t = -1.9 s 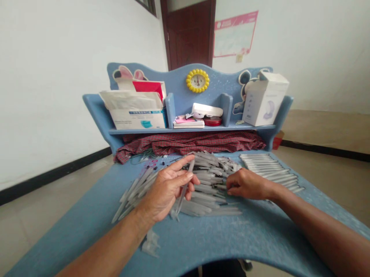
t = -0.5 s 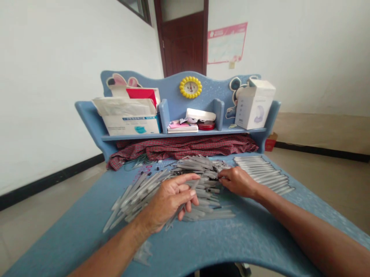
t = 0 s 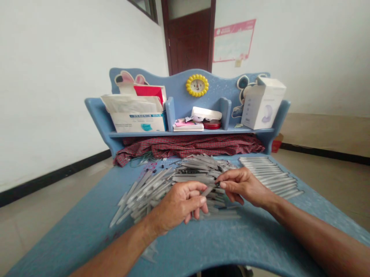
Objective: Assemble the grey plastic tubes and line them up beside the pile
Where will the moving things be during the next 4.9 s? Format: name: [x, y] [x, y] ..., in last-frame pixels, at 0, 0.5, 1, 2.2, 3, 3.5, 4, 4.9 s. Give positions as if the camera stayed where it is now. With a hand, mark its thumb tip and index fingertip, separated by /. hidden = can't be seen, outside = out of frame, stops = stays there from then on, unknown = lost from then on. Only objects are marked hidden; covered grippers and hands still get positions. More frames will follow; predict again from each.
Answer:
grey plastic tube: [199, 199] [201, 203] [202, 204] [202, 205] [203, 204] [203, 200] [205, 201] [189, 186]
small black pen tip: [217, 182] [216, 188] [214, 192] [216, 196] hidden hidden hidden hidden
left hand: [209, 198]/[210, 190] [210, 202]/[215, 196] [211, 206]/[214, 202] [209, 210]/[213, 207] [208, 210]/[214, 208] [206, 202]/[212, 204] [205, 208]/[206, 213] [198, 180]/[195, 183]
right hand: [220, 185]/[213, 185] [218, 190]/[210, 190] [218, 196]/[215, 200] [218, 199]/[219, 200] [218, 200]/[225, 206] [220, 195]/[229, 202] [221, 194]/[231, 201] [232, 188]/[232, 191]

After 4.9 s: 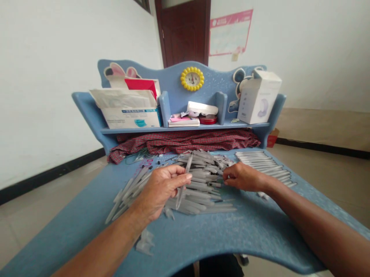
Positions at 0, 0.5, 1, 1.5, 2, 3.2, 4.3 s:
grey plastic tube: [184, 182] [181, 178] [181, 179] [183, 180] [183, 178] [190, 178] [188, 178]
translucent pen cap: hidden hidden hidden hidden hidden [209, 206] [214, 189]
right hand: [228, 182]/[227, 185] [226, 182]/[227, 185] [224, 177]/[219, 175] [223, 179]/[218, 176] [227, 192]/[224, 194] [217, 212]/[221, 214] [211, 192]/[213, 193]

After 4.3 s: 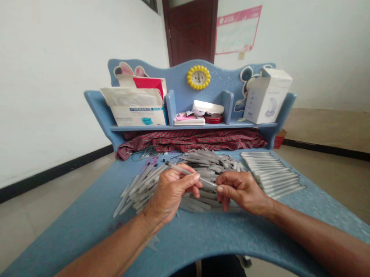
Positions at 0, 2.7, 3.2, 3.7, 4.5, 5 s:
right hand: [216, 191]/[218, 193] [238, 176]/[234, 176] [212, 190]/[212, 190] [207, 184]/[208, 186] [222, 197]/[224, 200] [223, 192]/[223, 194]

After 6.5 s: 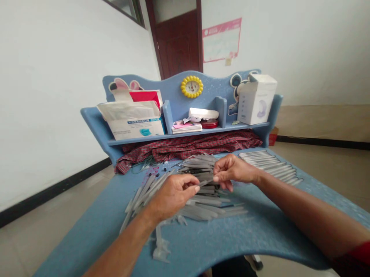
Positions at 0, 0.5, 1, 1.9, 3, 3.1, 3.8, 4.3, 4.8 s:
grey plastic tube: [192, 188] [183, 180] [182, 182] [186, 185] [190, 187] [190, 187] [193, 190] [194, 192] [195, 194]
small black pen tip: hidden hidden hidden hidden [220, 172] [217, 173] [210, 180] [211, 182] [212, 186]
left hand: [198, 188]/[201, 190] [192, 175]/[193, 173] [194, 177]/[194, 175] [198, 181]/[198, 181] [200, 185]/[200, 185] [200, 185]/[201, 186] [202, 189]/[204, 190] [203, 191]/[205, 193] [203, 193]/[206, 199]
right hand: [215, 182]/[219, 181] [199, 202]/[198, 199] [193, 205]/[196, 200] [229, 175]/[223, 175] [223, 175]/[220, 172] [220, 175]/[217, 172] [213, 182]/[209, 179] [213, 185]/[210, 181] [212, 189]/[207, 185]

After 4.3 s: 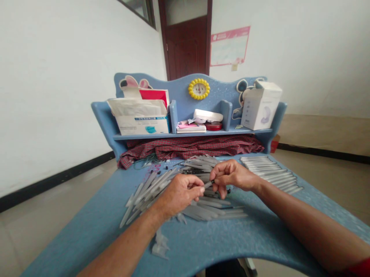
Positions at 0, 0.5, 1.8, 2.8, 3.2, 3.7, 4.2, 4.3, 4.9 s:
grey plastic tube: [195, 191] [196, 193] [196, 189] [197, 189] [197, 189] [199, 187] [201, 180] [201, 179] [195, 174]
left hand: [205, 190]/[206, 193] [205, 193]/[207, 198] [203, 190]/[204, 195] [203, 191]/[205, 195] [203, 191]/[205, 195] [203, 189]/[206, 187] [200, 185]/[202, 186] [200, 185]/[202, 185] [198, 178]/[195, 179]
right hand: [215, 185]/[212, 181] [214, 190]/[209, 185] [211, 183]/[219, 189] [212, 187]/[216, 190] [211, 186]/[219, 192] [210, 183]/[220, 190] [212, 175]/[223, 183] [212, 175]/[222, 183] [227, 191]/[229, 192]

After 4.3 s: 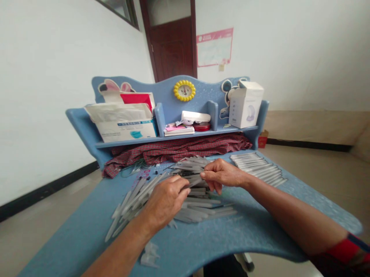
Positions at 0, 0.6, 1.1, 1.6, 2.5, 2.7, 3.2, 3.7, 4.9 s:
grey plastic tube: [189, 183] [183, 178] [175, 178] [173, 177] [168, 174] [166, 174] [165, 173] [164, 172] [171, 174]
left hand: [189, 189]/[191, 189] [186, 182]/[184, 183] [181, 176]/[178, 180] [179, 176]/[175, 179] [172, 172]/[170, 172] [170, 171]/[167, 173] [168, 170]/[165, 172] [165, 169]/[164, 169] [176, 173]/[175, 173]
right hand: [199, 178]/[211, 184] [216, 192]/[218, 193] [192, 207]/[194, 203] [183, 211]/[189, 211] [197, 174]/[199, 173] [200, 169]/[201, 170] [197, 170]/[198, 170] [197, 171]/[198, 169] [192, 183]/[197, 181]

